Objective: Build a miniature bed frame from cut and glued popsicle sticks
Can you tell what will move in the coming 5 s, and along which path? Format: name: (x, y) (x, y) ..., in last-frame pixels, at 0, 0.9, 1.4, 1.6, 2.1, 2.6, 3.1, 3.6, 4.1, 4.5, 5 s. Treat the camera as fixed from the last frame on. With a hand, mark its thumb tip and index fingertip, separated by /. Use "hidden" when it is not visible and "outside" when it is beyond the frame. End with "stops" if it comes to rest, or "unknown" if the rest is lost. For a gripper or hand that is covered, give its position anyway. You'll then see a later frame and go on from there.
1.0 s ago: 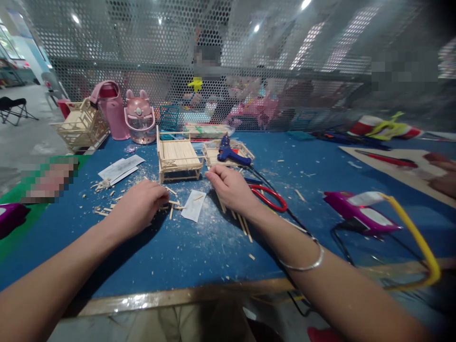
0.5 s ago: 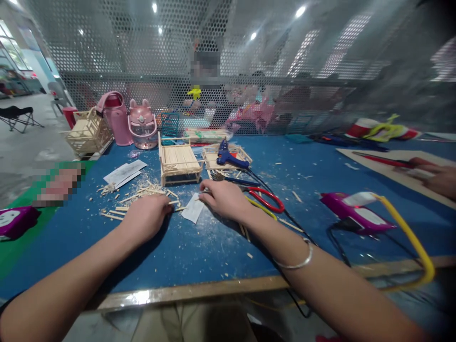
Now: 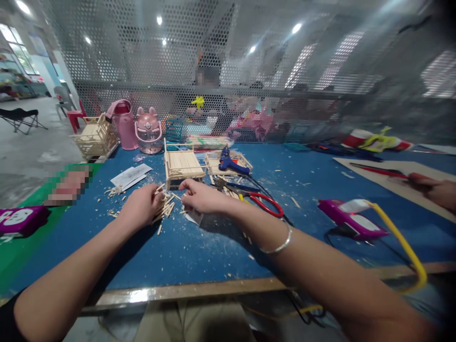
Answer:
blue-handled cutting pliers: (237, 186) (237, 186) (237, 186) (237, 186) (237, 186) (237, 186) (237, 186) (233, 181) (252, 125) (247, 144) (271, 138)
short thin wooden stick: hidden hidden hidden hidden hidden hidden (173, 218) (177, 215) (173, 192) stops
left hand: (161, 194)/(162, 197) (176, 213)/(172, 220) (174, 205)/(171, 208) (174, 204)/(173, 198) (187, 206)/(189, 208) (178, 201)/(175, 209) (153, 185)/(154, 200) (176, 221)/(169, 222) (174, 197)/(175, 200) (203, 202)/(199, 208) (183, 205)/(173, 210)
right hand: (184, 201)/(178, 194) (206, 202)/(204, 185) (202, 204)/(203, 185) (200, 200)/(204, 184) (190, 201)/(200, 193) (188, 208)/(192, 198) (228, 199)/(237, 203) (243, 186)/(244, 191) (254, 143)/(247, 160) (243, 163)/(235, 173) (255, 162)/(243, 166)

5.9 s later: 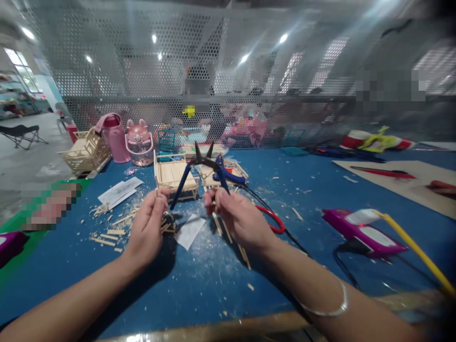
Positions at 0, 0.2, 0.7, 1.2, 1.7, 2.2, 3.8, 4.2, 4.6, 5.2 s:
blue-handled cutting pliers: (202, 168) (196, 170) (211, 183) (206, 184) (199, 203) (190, 219) (201, 231) (200, 232) (209, 211) (196, 219)
short thin wooden stick: (157, 193) (159, 204) (179, 222) (171, 215) (164, 204) (170, 208) (161, 213) (163, 210) (165, 208) (175, 211)
left hand: (162, 200)/(172, 201) (173, 207)/(173, 225) (180, 223)/(190, 242) (174, 214)/(172, 229) (168, 209)/(176, 210) (178, 215)/(174, 230) (166, 217)/(172, 214) unknown
right hand: (216, 193)/(210, 211) (212, 200)/(202, 212) (213, 221)/(201, 186) (205, 204)/(200, 187) (216, 221)/(195, 194) (208, 234)/(188, 204) (234, 235)/(202, 213) (231, 239)/(199, 204) (231, 228)/(205, 198) (219, 234)/(191, 204)

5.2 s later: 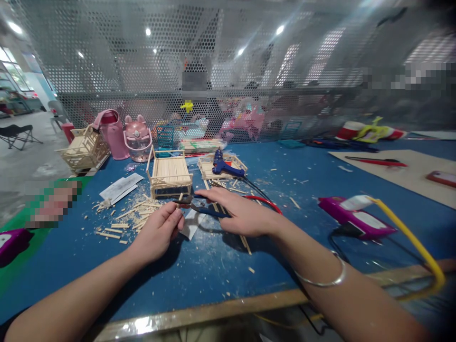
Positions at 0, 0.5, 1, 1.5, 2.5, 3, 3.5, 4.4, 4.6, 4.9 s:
blue-handled cutting pliers: (202, 204) (208, 200) (208, 200) (225, 177) (201, 207) (199, 207) (190, 200) (189, 203) (195, 197) (206, 195)
short thin wooden stick: (180, 199) (182, 202) (180, 203) (202, 171) (179, 200) (178, 200) (170, 197) (169, 201) (172, 200) (169, 196)
left hand: (185, 209)/(180, 226) (187, 224)/(186, 203) (193, 216)/(195, 216) (193, 227)/(197, 220) (183, 206)/(187, 218) (179, 205)/(182, 222) (172, 200)/(174, 217) (177, 198)/(173, 227) (178, 201)/(178, 217) (170, 197)/(173, 207)
right hand: (222, 220)/(194, 194) (225, 216)/(195, 194) (226, 215)/(195, 193) (234, 202)/(209, 173) (217, 220)/(190, 198) (212, 222)/(187, 198) (202, 215)/(188, 188) (201, 210)/(189, 185) (205, 208)/(193, 182) (220, 215)/(193, 197)

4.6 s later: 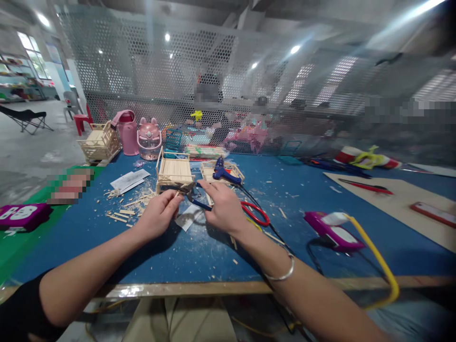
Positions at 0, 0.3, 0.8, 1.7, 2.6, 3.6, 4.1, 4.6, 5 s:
blue-handled cutting pliers: (196, 195) (206, 194) (203, 210) (208, 196) (199, 202) (188, 211) (187, 209) (196, 199) (199, 207)
short thin wooden stick: (177, 194) (174, 191) (171, 191) (172, 192) (181, 195) (174, 205) (175, 203) (178, 199) (182, 194)
left hand: (182, 195)/(180, 209) (176, 192)/(176, 201) (173, 196)/(178, 197) (177, 197)/(180, 198) (188, 200)/(187, 209) (186, 205)/(175, 231) (185, 204)/(171, 231) (190, 214)/(181, 215) (184, 199)/(181, 209)
right hand: (203, 205)/(196, 182) (216, 212)/(194, 194) (226, 220)/(203, 197) (226, 210)/(208, 183) (211, 216)/(193, 193) (200, 223)/(187, 203) (197, 219)/(188, 204) (202, 212)/(196, 191) (206, 219)/(190, 212)

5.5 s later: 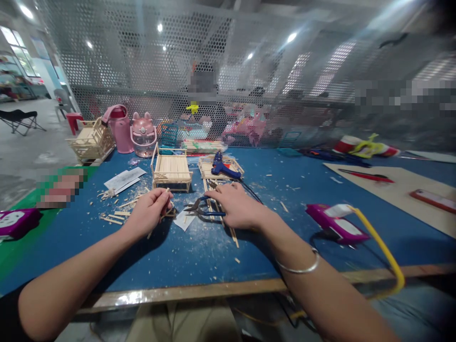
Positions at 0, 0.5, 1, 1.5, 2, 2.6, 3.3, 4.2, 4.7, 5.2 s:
blue-handled cutting pliers: (204, 208) (211, 184) (209, 184) (212, 180) (216, 181) (213, 181) (255, 159) (224, 168) (221, 167) (215, 171)
left hand: (172, 191)/(172, 201) (168, 188)/(169, 190) (162, 201)/(156, 213) (161, 224)/(152, 228) (184, 199)/(170, 204) (198, 197)/(181, 196) (172, 186)/(166, 200) (156, 208)/(158, 210) (129, 190)/(133, 195) (120, 210)/(118, 213)
right hand: (227, 214)/(204, 197) (217, 196)/(207, 182) (210, 198)/(204, 189) (211, 195)/(207, 184) (214, 196)/(207, 186) (212, 197)/(207, 188) (234, 174)/(239, 163) (218, 184)/(220, 173) (216, 184)/(218, 174) (213, 186)/(214, 175)

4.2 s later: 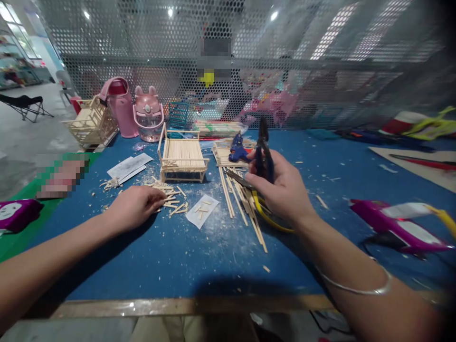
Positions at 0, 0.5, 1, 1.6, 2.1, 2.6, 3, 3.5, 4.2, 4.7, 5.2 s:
blue-handled cutting pliers: (263, 154) (263, 154) (257, 161) (254, 163) (258, 162) (265, 177) stops
left hand: (165, 202)/(167, 204) (132, 182)/(137, 187) (123, 205)/(122, 207) (168, 203)/(168, 209) (167, 199)/(159, 204) (160, 193)/(165, 190) (165, 198)/(170, 194) (173, 214)/(181, 209) (179, 230)/(182, 229) (177, 224)/(183, 228) (173, 217)/(179, 222)
right hand: (244, 175)/(247, 161) (242, 175)/(244, 162) (238, 178)/(240, 164) (239, 180)/(239, 163) (250, 171)/(252, 163) (259, 187)/(267, 171) (242, 185)/(241, 184) (231, 189)/(230, 193) (261, 238)/(271, 243) (251, 242)/(258, 255) (219, 205)/(224, 214)

